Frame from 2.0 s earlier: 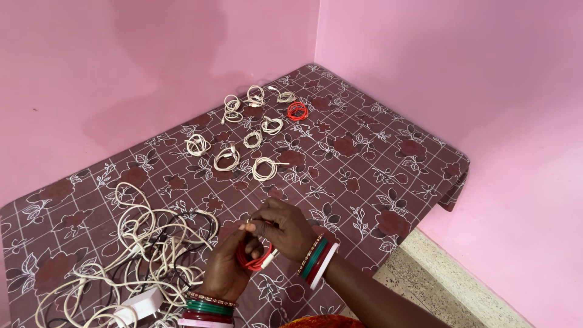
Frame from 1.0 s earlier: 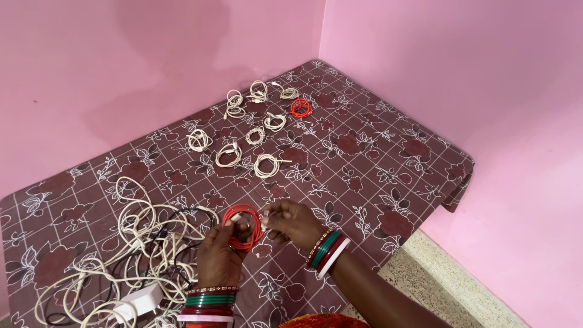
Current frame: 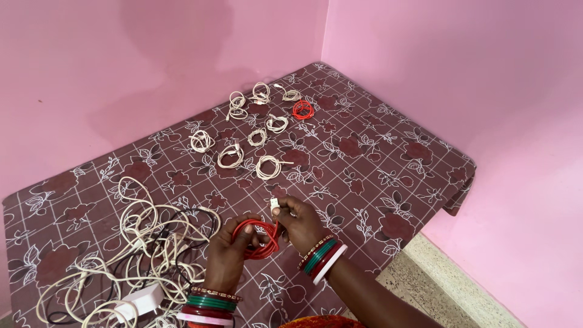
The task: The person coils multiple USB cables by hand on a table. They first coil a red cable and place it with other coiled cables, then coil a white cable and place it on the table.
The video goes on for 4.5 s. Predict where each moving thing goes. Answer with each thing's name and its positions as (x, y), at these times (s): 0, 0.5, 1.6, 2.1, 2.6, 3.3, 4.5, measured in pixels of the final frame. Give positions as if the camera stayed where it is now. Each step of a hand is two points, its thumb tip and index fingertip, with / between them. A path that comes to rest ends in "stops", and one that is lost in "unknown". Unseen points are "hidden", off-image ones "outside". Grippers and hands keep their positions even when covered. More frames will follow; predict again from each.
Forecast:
red USB cable with white plugs: (256, 239) (255, 243) (265, 222) (276, 218) (271, 227) (279, 226) (233, 239)
left hand: (250, 226)/(259, 218) (251, 228)/(256, 224) (236, 219)/(245, 220) (243, 225)/(251, 226) (242, 220)/(247, 222) (251, 225)/(257, 226) (216, 241)/(225, 233)
right hand: (272, 208)/(271, 211) (265, 225)/(265, 229) (276, 218)/(274, 216) (290, 211)/(285, 210) (288, 223)/(283, 221) (291, 219)/(287, 218) (248, 225)/(244, 221)

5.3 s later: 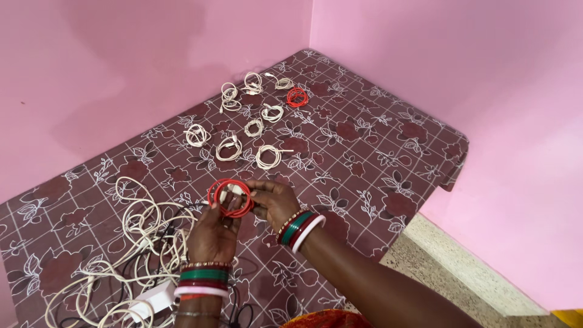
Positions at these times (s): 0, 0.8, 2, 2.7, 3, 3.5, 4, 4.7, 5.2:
red USB cable with white plugs: (230, 198) (280, 140) (291, 129) (286, 130) (287, 133) (287, 125) (292, 133) stops
left hand: (214, 204)/(221, 197) (265, 145)/(266, 140) (278, 132)/(280, 127) (276, 139)/(275, 134) (277, 142)/(278, 136) (288, 136)/(278, 122) (289, 136)/(282, 122) (281, 130)/(271, 115) (265, 135)/(256, 118)
right hand: (254, 192)/(248, 185) (293, 138)/(290, 133) (300, 130)/(298, 124) (297, 127)/(295, 121) (300, 133)/(297, 122) (292, 137)/(289, 121) (292, 135)/(289, 118) (286, 131)/(284, 113) (271, 134)/(267, 114)

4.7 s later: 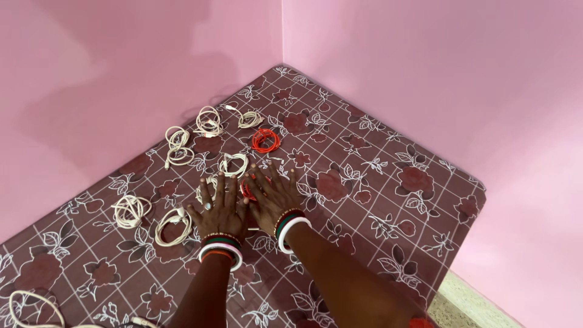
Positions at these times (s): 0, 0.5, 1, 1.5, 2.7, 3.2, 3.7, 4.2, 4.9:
left hand: (246, 198)/(233, 176) (217, 224)/(203, 197) (176, 264)/(160, 225) (149, 277)/(136, 234) outside/(103, 326) outside outside outside outside
right hand: (251, 204)/(248, 175) (222, 227)/(217, 195) (177, 273)/(170, 230) (158, 280)/(148, 234) outside/(115, 322) outside outside outside outside

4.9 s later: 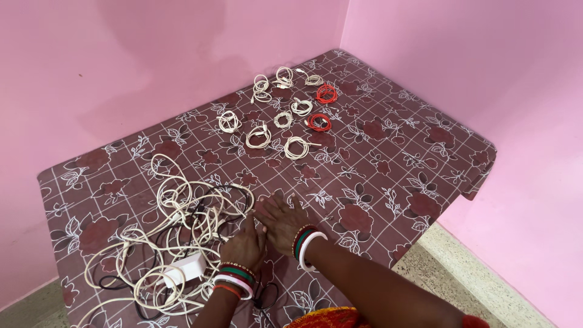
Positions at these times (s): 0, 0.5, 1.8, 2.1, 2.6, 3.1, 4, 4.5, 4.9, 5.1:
thick white USB cable: hidden (230, 234) (208, 180) (218, 173) (231, 160) (250, 161) (216, 161) (225, 162) stops
white charger adapter: (185, 270) (185, 270) (218, 261) (220, 261) (240, 248) (247, 250) (240, 248) (236, 242) (242, 249) (240, 252)
left hand: (264, 228)/(249, 214) (238, 205)/(240, 221) (216, 182)/(225, 183) (224, 192)/(231, 188) (230, 193)/(230, 196) (226, 192)/(231, 196) (192, 178)/(199, 178) (195, 176)/(203, 175) (192, 170)/(203, 170) (193, 170)/(202, 171)
right hand: (265, 229)/(257, 210) (252, 235)/(248, 236) (207, 155)/(211, 180) (225, 136)/(225, 157) (253, 107)/(248, 130) (277, 107)/(269, 114) (238, 193)/(238, 204) (246, 206)/(243, 206) (244, 233)/(235, 225) (238, 242)/(233, 238)

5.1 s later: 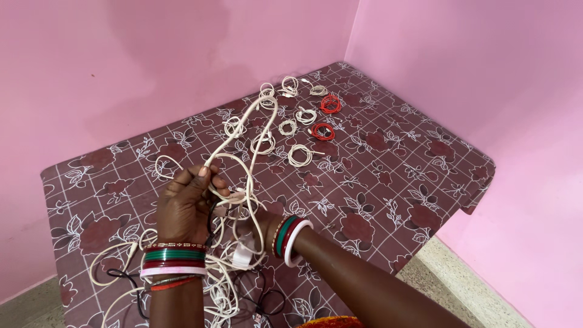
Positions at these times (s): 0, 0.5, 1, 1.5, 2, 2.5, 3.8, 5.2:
thick white USB cable: (237, 161) (222, 158) (224, 159) (230, 157) (224, 161) (232, 165) (240, 155) (306, 141)
white charger adapter: (243, 253) (257, 229) (270, 208) (244, 235) (247, 237) (227, 259) (249, 312) hidden
left hand: (204, 169)/(213, 170) (189, 168)/(197, 170) (192, 168)/(200, 170) (200, 167)/(205, 170) (192, 170)/(196, 172) (202, 172)/(206, 173) (211, 168)/(215, 172) (294, 167)/(298, 163)
right hand: (241, 243)/(237, 239) (263, 240)/(250, 215) (265, 201)/(261, 191) (253, 215)/(246, 213) (255, 217)/(242, 217) (238, 244)/(229, 238) (270, 171)/(267, 167) (320, 142)/(314, 141)

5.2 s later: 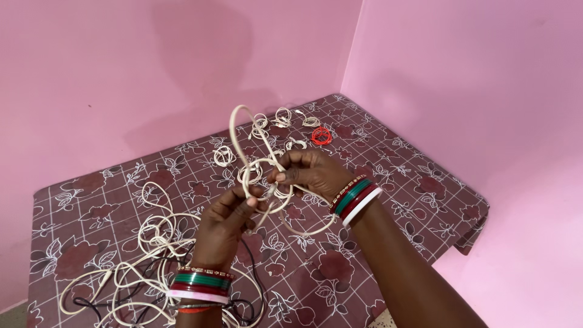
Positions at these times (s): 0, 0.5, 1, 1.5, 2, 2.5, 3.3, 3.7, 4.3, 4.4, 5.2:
thick white USB cable: (266, 175) (283, 179) (277, 168) (278, 176) (289, 187) (279, 186) (290, 175) (289, 178) (296, 197) (294, 202) (268, 187)
left hand: (252, 200)/(259, 196) (264, 206)/(268, 205) (234, 190)/(239, 189) (230, 180)/(232, 183) (248, 188)/(244, 188) (257, 174)/(258, 185) (273, 185)/(271, 179) (272, 192)/(272, 186) (272, 194)/(282, 199) (280, 198)/(282, 203) (198, 191)/(201, 192)
right hand: (278, 177)/(275, 174) (296, 184)/(280, 160) (323, 155)/(326, 153) (343, 164)/(341, 164) (356, 152)/(352, 151) (308, 213)/(285, 170) (289, 167)/(279, 168) (300, 159)/(293, 159) (301, 175)/(303, 174) (304, 183)/(302, 175) (324, 169)/(316, 167)

